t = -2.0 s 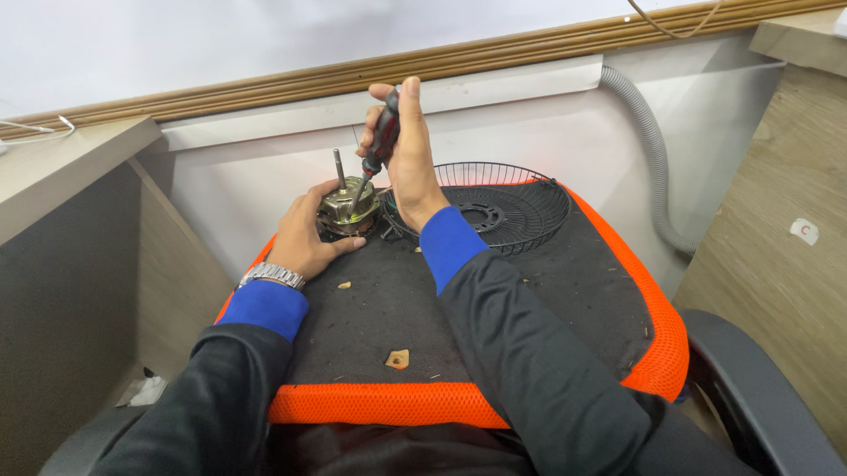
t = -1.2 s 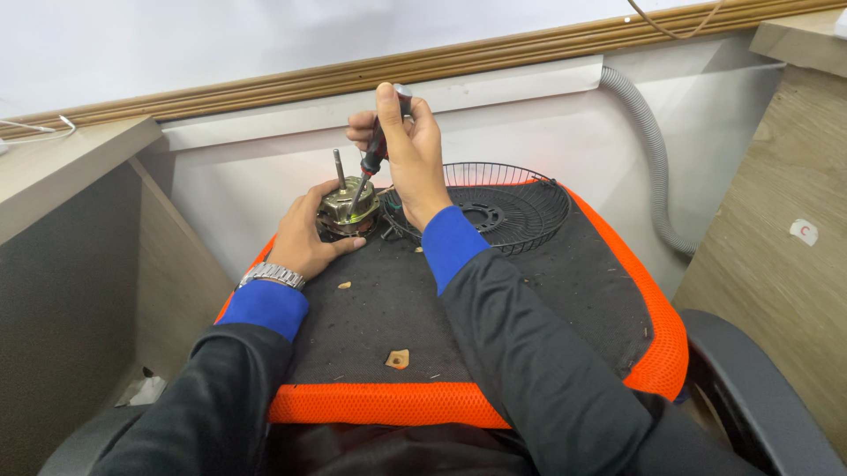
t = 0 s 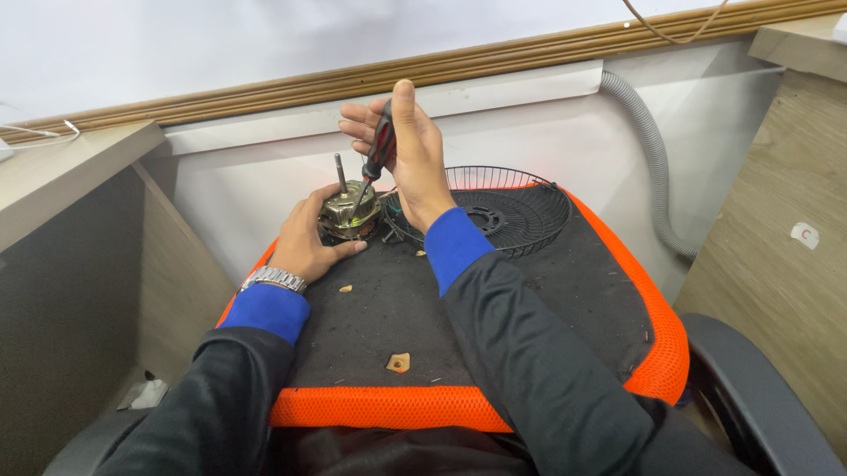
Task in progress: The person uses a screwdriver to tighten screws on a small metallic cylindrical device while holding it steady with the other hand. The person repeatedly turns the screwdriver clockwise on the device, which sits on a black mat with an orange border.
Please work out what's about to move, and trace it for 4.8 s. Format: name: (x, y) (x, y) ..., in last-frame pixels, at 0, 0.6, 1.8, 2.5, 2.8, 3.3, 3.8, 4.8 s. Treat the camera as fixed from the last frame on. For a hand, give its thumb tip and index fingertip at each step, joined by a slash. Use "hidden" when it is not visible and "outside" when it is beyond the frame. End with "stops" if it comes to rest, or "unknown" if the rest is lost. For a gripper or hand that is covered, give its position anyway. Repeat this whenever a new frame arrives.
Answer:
right hand: (411, 93)/(375, 112) (402, 96)/(384, 112) (424, 95)/(377, 92) (394, 90)/(376, 109) (411, 91)/(368, 102) (411, 93)/(371, 107) (405, 92)/(360, 103) (394, 94)/(370, 105)

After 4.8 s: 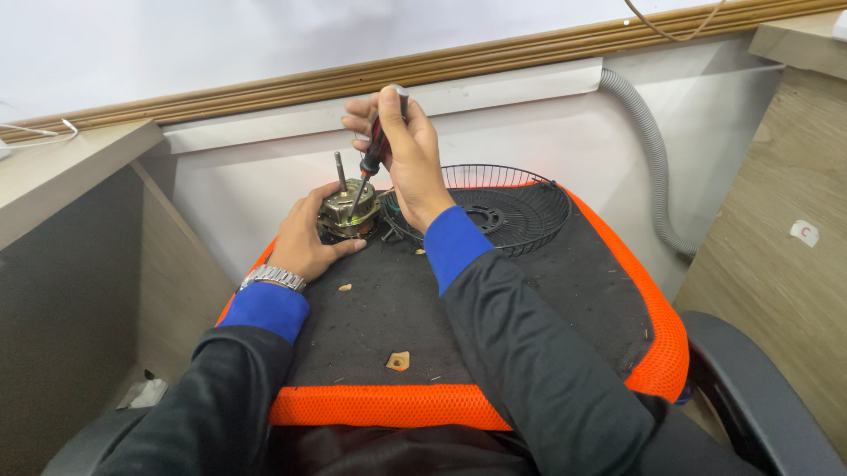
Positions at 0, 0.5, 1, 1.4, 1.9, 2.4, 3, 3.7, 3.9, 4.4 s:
right hand: (393, 91)/(369, 102) (382, 99)/(372, 111) (401, 92)/(379, 115) (405, 88)/(364, 99) (399, 94)/(367, 103) (392, 92)/(374, 108) (386, 88)/(377, 110) (404, 95)/(368, 96) (363, 102)/(373, 110) (407, 85)/(372, 100)

